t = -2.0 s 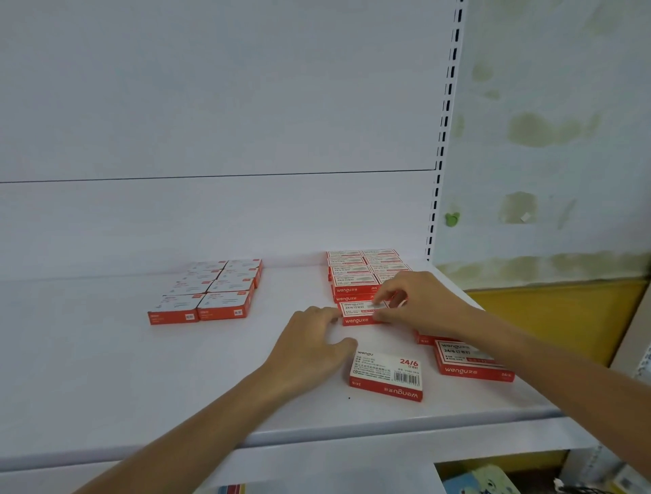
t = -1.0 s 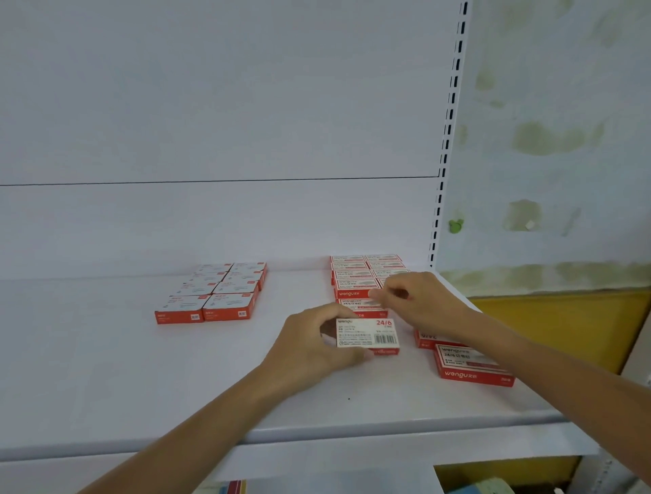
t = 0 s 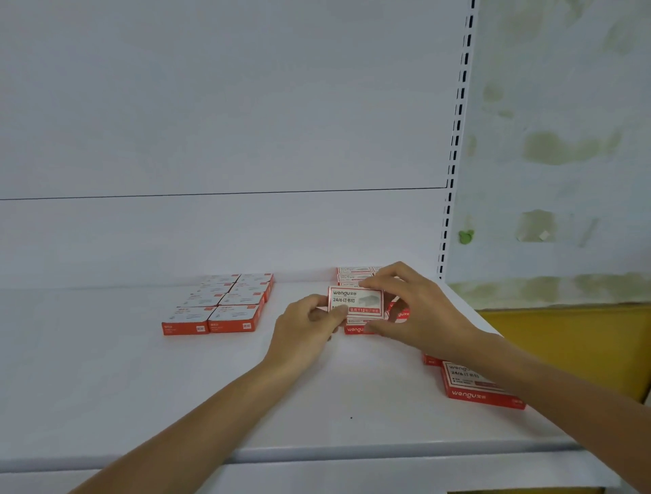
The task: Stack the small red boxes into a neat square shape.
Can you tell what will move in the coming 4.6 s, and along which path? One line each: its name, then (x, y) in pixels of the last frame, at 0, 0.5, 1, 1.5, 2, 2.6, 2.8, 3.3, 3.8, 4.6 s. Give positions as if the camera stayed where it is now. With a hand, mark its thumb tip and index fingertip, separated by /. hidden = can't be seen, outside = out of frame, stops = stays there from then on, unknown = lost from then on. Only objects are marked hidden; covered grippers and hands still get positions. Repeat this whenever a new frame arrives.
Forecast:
small red and white staple box: (356, 303) (390, 276) (430, 323) (416, 321) (419, 326) stops
small red and white staple box: (432, 360) (432, 360) (432, 360) (432, 360) (455, 352) (397, 304) (396, 298) (367, 290) (362, 318) (366, 314)
left hand: (347, 303)/(343, 297) (379, 316)/(374, 269) (397, 347)/(399, 316) (397, 353)/(402, 331) (411, 351)/(416, 328) (386, 318)/(380, 291) (374, 298)/(365, 280) (341, 291)/(349, 273) (362, 286)/(351, 276) (353, 343)/(353, 310)
right hand: (362, 324)/(355, 282) (399, 287)/(397, 255) (438, 330)/(435, 312) (420, 326)/(421, 308) (443, 320)/(460, 339) (401, 308)/(404, 298) (404, 280)/(400, 301) (366, 315)/(369, 281) (363, 323)/(350, 287) (374, 317)/(371, 306)

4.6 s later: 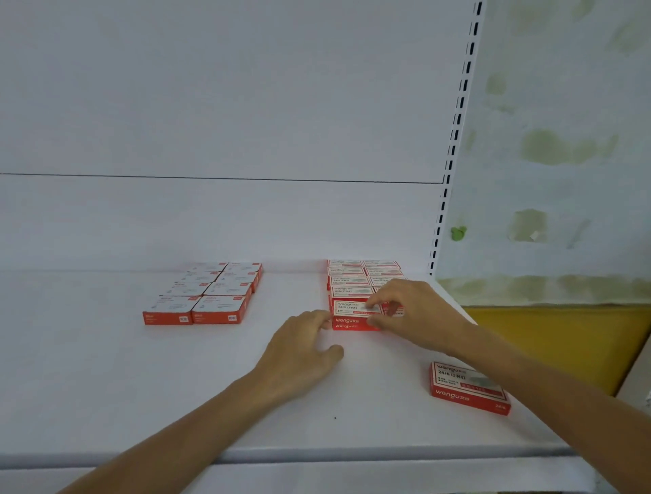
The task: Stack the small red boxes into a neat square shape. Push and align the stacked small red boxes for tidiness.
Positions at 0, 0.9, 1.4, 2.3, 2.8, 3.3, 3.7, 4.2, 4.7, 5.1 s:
small red and white staple box: (469, 387) (469, 387) (426, 349) (413, 296) (407, 309) (413, 310) stops
left hand: (340, 339)/(341, 306) (454, 383)/(441, 340) (432, 358)/(434, 332) (406, 336)/(406, 302) (400, 355)/(398, 317) (257, 298)/(267, 300) (174, 269)/(183, 274) (191, 281)/(193, 265) (193, 283)/(198, 272) (183, 274)/(191, 266)
right hand: (363, 314)/(360, 302) (403, 305)/(407, 311) (407, 313)/(408, 315) (414, 303)/(411, 278) (412, 307)/(406, 293) (321, 261)/(319, 245) (245, 271)/(253, 269) (243, 274)/(238, 284) (239, 271)/(235, 282) (242, 264)/(255, 268)

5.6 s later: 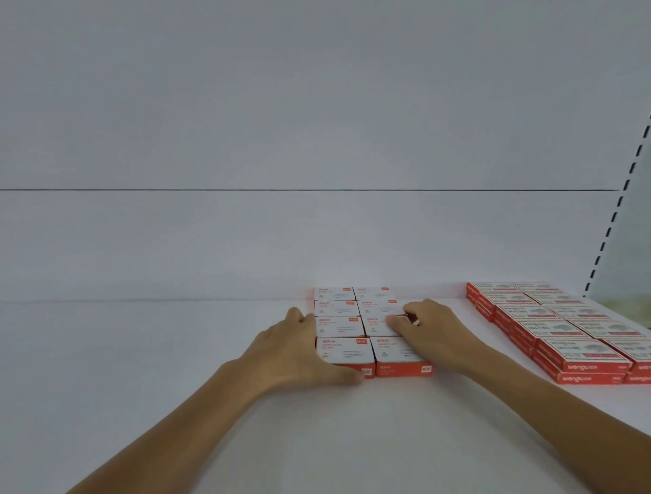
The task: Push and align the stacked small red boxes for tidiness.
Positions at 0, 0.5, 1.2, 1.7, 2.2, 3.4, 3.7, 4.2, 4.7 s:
left hand: (367, 374)/(345, 324) (364, 374)/(344, 321) (362, 373)/(348, 350) (364, 375)/(355, 329) (363, 371)/(330, 286) (368, 359)/(335, 283) (366, 376)/(344, 300) (372, 377)/(350, 303) (373, 376)/(349, 304)
right hand: (387, 311)/(408, 333) (380, 313)/(390, 328) (383, 313)/(397, 315) (383, 312)/(401, 316) (383, 311)/(398, 312) (379, 300)/(379, 298) (369, 316)/(376, 302) (366, 319)/(377, 300) (362, 322)/(378, 300)

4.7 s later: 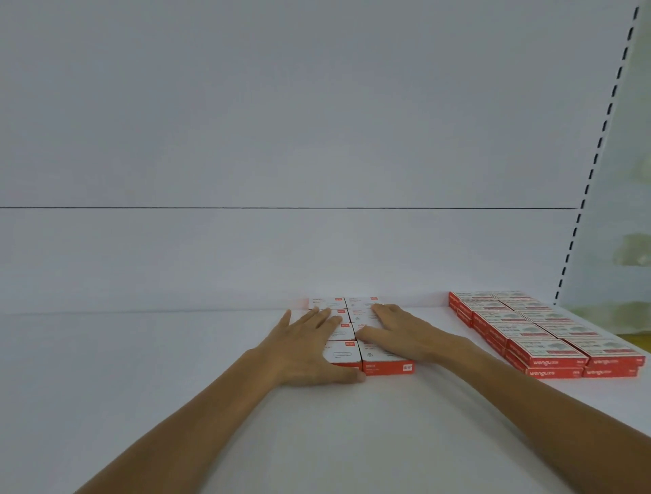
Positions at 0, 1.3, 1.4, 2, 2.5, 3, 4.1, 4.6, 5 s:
small red and white staple box: (606, 351) (606, 351) (606, 351) (606, 351) (606, 351) (590, 351) (581, 350) stops
left hand: (363, 375)/(342, 311) (490, 275)/(462, 280) (497, 275)/(475, 289) (532, 276)/(526, 305) (514, 289)/(493, 302) (511, 302)/(505, 322) (540, 319)/(525, 333) (542, 324)/(541, 334) (543, 332)/(541, 335)
right hand: (354, 327)/(369, 308) (524, 268)/(513, 264) (542, 268)/(534, 279) (526, 273)/(511, 305) (539, 274)/(520, 304) (545, 282)/(522, 315) (566, 291)/(559, 322) (577, 299)/(568, 329) (574, 302)/(557, 329)

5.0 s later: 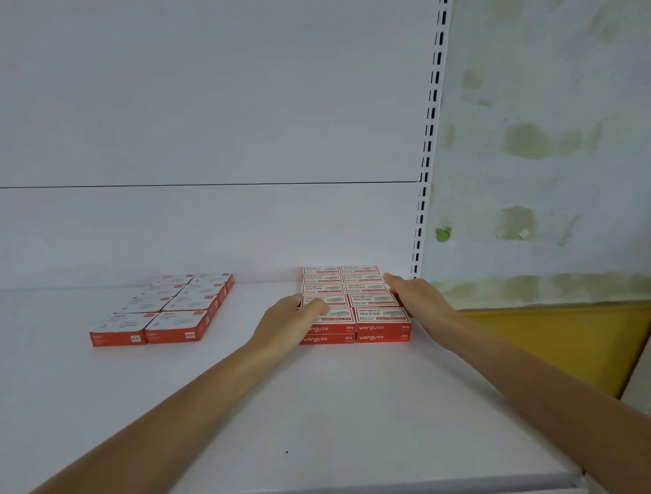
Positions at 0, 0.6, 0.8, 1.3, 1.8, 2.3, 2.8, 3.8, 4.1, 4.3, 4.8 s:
left hand: (324, 301)/(333, 304) (308, 293)/(323, 309) (313, 293)/(327, 309) (316, 309)/(295, 335) (317, 315)/(301, 313) (321, 316)/(302, 298) (325, 278)/(286, 297) (349, 255)/(326, 269) (347, 318)/(328, 277) (349, 319)/(330, 280) (348, 286)/(334, 267)
right hand: (385, 273)/(375, 300) (390, 274)/(381, 307) (386, 274)/(378, 304) (394, 310)/(407, 327) (388, 305)/(398, 322) (394, 303)/(405, 322) (382, 273)/(389, 286) (340, 250)/(352, 265) (339, 296)/(357, 286) (327, 296)/(349, 286) (339, 276)/(345, 291)

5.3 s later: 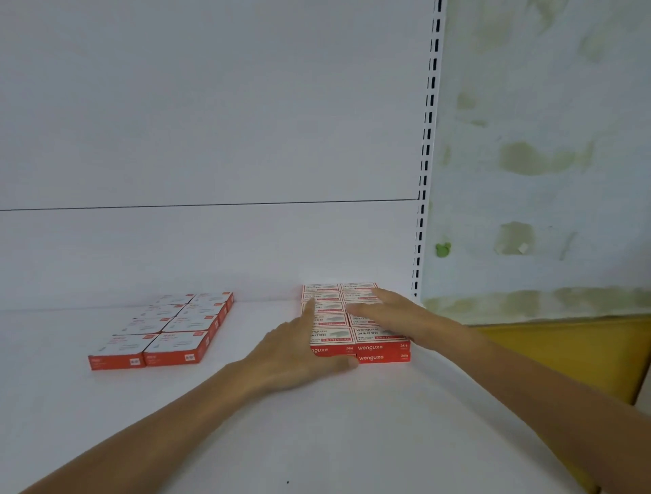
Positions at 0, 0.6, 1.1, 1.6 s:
left hand: (363, 357)/(334, 292) (356, 360)/(323, 290) (352, 353)/(327, 292) (340, 308)/(312, 287)
right hand: (342, 307)/(344, 302) (351, 359)/(353, 305) (347, 356)/(361, 298) (351, 310)/(357, 294)

